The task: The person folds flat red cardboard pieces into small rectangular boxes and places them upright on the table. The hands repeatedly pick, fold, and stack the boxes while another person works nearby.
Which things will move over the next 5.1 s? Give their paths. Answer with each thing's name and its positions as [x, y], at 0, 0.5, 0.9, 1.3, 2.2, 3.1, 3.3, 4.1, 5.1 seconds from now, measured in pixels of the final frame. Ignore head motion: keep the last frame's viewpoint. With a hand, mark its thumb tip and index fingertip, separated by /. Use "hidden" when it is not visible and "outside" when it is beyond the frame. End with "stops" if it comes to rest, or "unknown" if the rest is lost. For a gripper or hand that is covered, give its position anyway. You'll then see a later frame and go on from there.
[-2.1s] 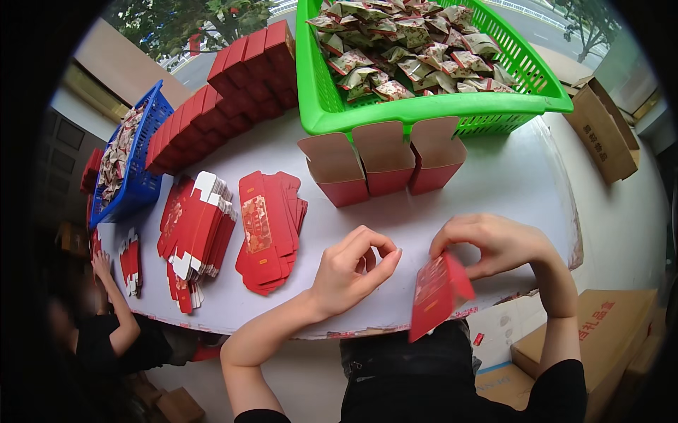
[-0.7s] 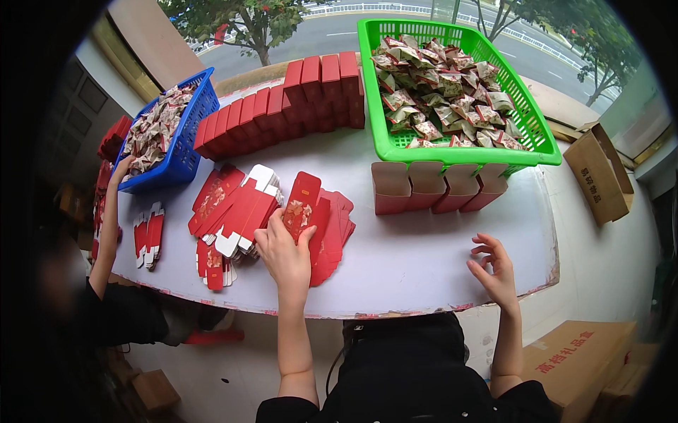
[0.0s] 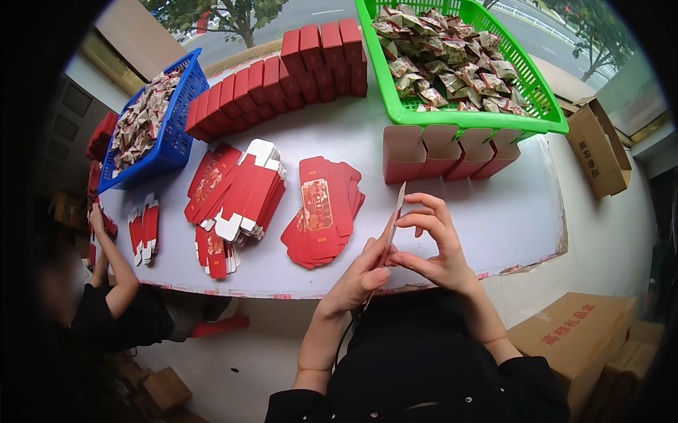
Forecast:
red cardboard box: [387, 241] [397, 236] [403, 228] [411, 244] [422, 249] [445, 270] [527, 208] [521, 163] [523, 157]
red cardboard box: [321, 207] [321, 207] [321, 207] [321, 207] [321, 207] [321, 207] [322, 197] [320, 199] [414, 242]
left hand: [390, 274]/[395, 219] [401, 257]/[404, 225] [397, 233]/[379, 205] [402, 238]/[393, 218] [416, 257]/[400, 215] [416, 249]/[397, 211] [335, 207]/[300, 193] [327, 210]/[305, 192] [420, 269]/[419, 223]
right hand: [394, 259]/[401, 223] [407, 257]/[421, 221] [417, 243]/[419, 201] [415, 241]/[414, 226] [429, 236]/[423, 226] [469, 268]/[454, 237] [512, 214]/[520, 194] [514, 186]/[518, 164] [420, 251]/[424, 218]

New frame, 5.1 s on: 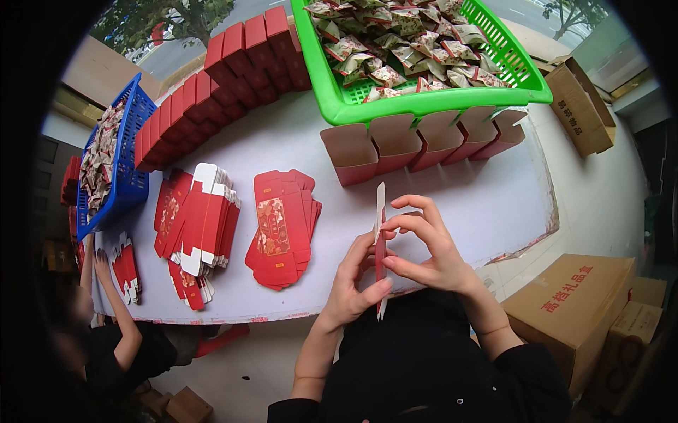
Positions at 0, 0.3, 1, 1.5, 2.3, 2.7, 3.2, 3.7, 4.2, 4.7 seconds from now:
red cardboard box: [380, 252] [393, 256] [390, 257] [380, 250] [391, 273] [389, 275] [397, 275] [403, 292] [536, 165] [524, 138]
red cardboard box: [278, 226] [278, 226] [278, 226] [278, 226] [278, 226] [278, 226] [278, 226] [278, 226] [277, 217] [259, 221]
left hand: [390, 283]/[385, 228] [396, 280]/[393, 234] [394, 273]/[397, 239] [375, 249]/[358, 219] [378, 256]/[369, 241] [384, 261]/[356, 230] [397, 267]/[382, 245] [409, 273]/[398, 244] [283, 230]/[243, 226] [269, 232]/[235, 224]
right hand: [388, 262]/[387, 226] [388, 265]/[397, 228] [388, 273]/[403, 241] [393, 265]/[394, 210] [394, 256]/[403, 237] [399, 253]/[388, 240] [407, 254]/[398, 246] [420, 283]/[400, 254] [528, 184]/[535, 166] [519, 160]/[525, 138]

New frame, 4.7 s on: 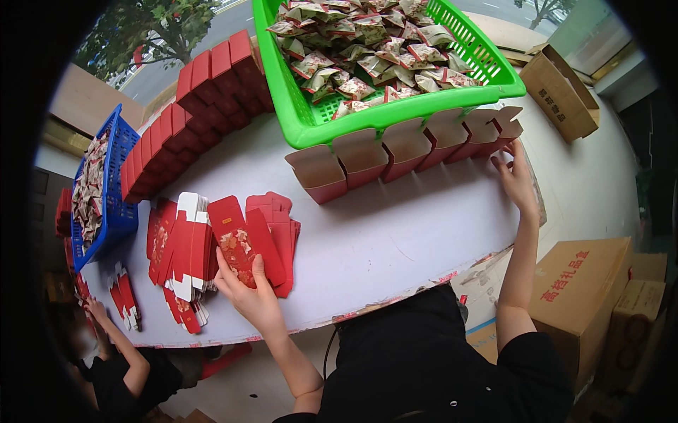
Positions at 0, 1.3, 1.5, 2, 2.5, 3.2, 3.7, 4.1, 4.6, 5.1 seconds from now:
red cardboard box: [242, 245] [375, 266] [373, 266] [364, 262] [377, 284] [381, 289] [384, 289] [384, 292] [387, 293] [402, 290]
left hand: [253, 255]/[220, 249] [380, 304]/[386, 256] [376, 299]/[384, 261] [369, 280]/[330, 238] [379, 285]/[360, 259] [386, 287]/[349, 256] [393, 292]/[372, 264] [395, 293]/[371, 267] [392, 292]/[376, 271] [405, 306]/[390, 258]
right hand: [497, 157]/[502, 134] [375, 286]/[382, 245] [379, 290]/[389, 253] [387, 275]/[385, 226] [385, 276]/[383, 248] [395, 278]/[388, 250] [392, 273]/[394, 256] [387, 270]/[387, 258] [398, 272]/[387, 268] [417, 297]/[394, 264]

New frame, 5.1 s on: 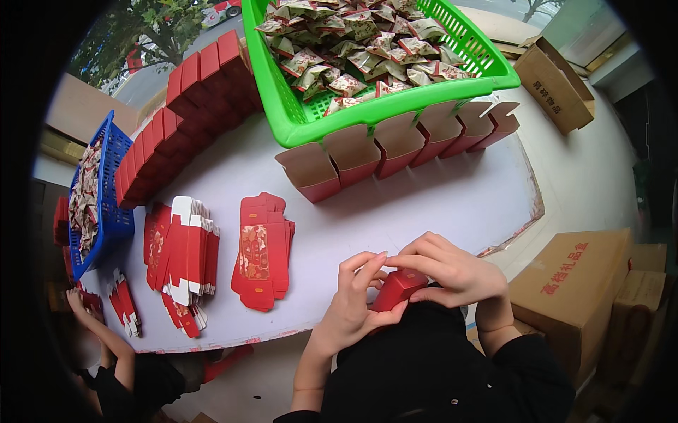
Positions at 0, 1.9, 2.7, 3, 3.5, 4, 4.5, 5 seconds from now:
red cardboard box: [398, 289] [515, 122] stops
red cardboard box: [258, 252] [257, 238] [347, 276] [345, 270] [359, 272] [347, 264] [367, 284] [368, 288]
left hand: [404, 304]/[386, 255] [275, 245]/[226, 241] [336, 314]/[360, 245] [351, 298]/[362, 240] [372, 298]/[365, 248] [347, 273]/[316, 241] [358, 278]/[343, 258] [368, 279]/[328, 249]
right hand: [416, 294]/[391, 262] [517, 174]/[522, 150] [385, 273]/[371, 257] [362, 284]/[356, 253] [368, 289]/[370, 256] [367, 279]/[360, 229] [371, 275]/[370, 249] [375, 277]/[366, 251]

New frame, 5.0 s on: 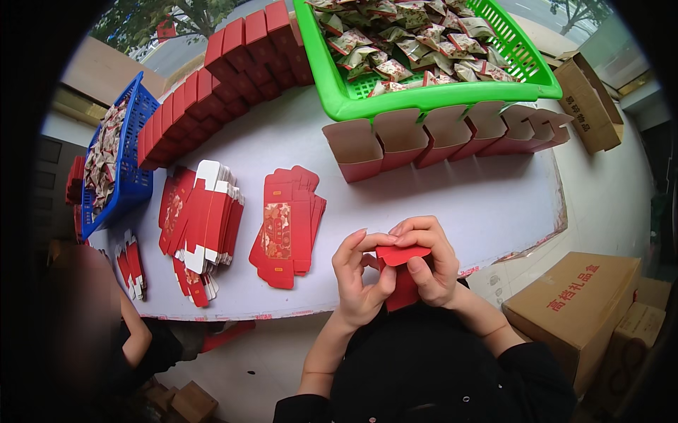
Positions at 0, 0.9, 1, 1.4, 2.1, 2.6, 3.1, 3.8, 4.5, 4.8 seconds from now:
red cardboard box: [402, 275] [404, 277] [404, 277] [401, 278] [391, 292] [382, 216] [375, 182] [354, 184] stops
red cardboard box: [282, 229] [282, 229] [282, 229] [282, 229] [282, 229] [283, 222] [277, 218] [363, 281] [383, 291] [369, 287]
left hand: [397, 266]/[362, 231] [407, 277]/[380, 239] [406, 274]/[387, 241] [401, 269]/[393, 250] [403, 271]/[402, 246] [296, 225]/[262, 216] [304, 227]/[256, 216] [396, 333]/[349, 244] [395, 327]/[378, 264] [369, 298]/[360, 266]
right hand: [405, 265]/[399, 238] [411, 254]/[409, 242] [413, 255]/[410, 245] [410, 258]/[406, 249] [420, 278]/[400, 254] [417, 223]/[407, 197] [388, 209]/[389, 182] [373, 293]/[363, 274] [379, 311]/[385, 283] [386, 313]/[396, 271]

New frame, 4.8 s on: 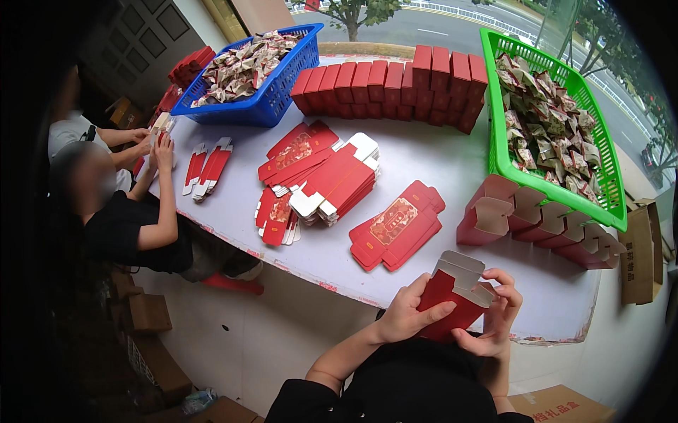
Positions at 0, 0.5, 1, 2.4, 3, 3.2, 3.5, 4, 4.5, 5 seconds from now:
red cardboard box: [453, 301] [457, 301] [467, 294] [465, 312] [478, 303] [474, 301] [472, 295] [472, 307] stops
left hand: [449, 310]/[450, 284] [457, 311]/[445, 272] [457, 306]/[442, 254] unknown
right hand: [450, 330]/[487, 294] [457, 327]/[481, 284] [473, 311]/[493, 267] [465, 327]/[490, 277] [478, 323]/[506, 276] [479, 320]/[503, 274] [484, 311]/[500, 269] [498, 298]/[492, 285] [491, 300]/[488, 285] [494, 293]/[491, 284]

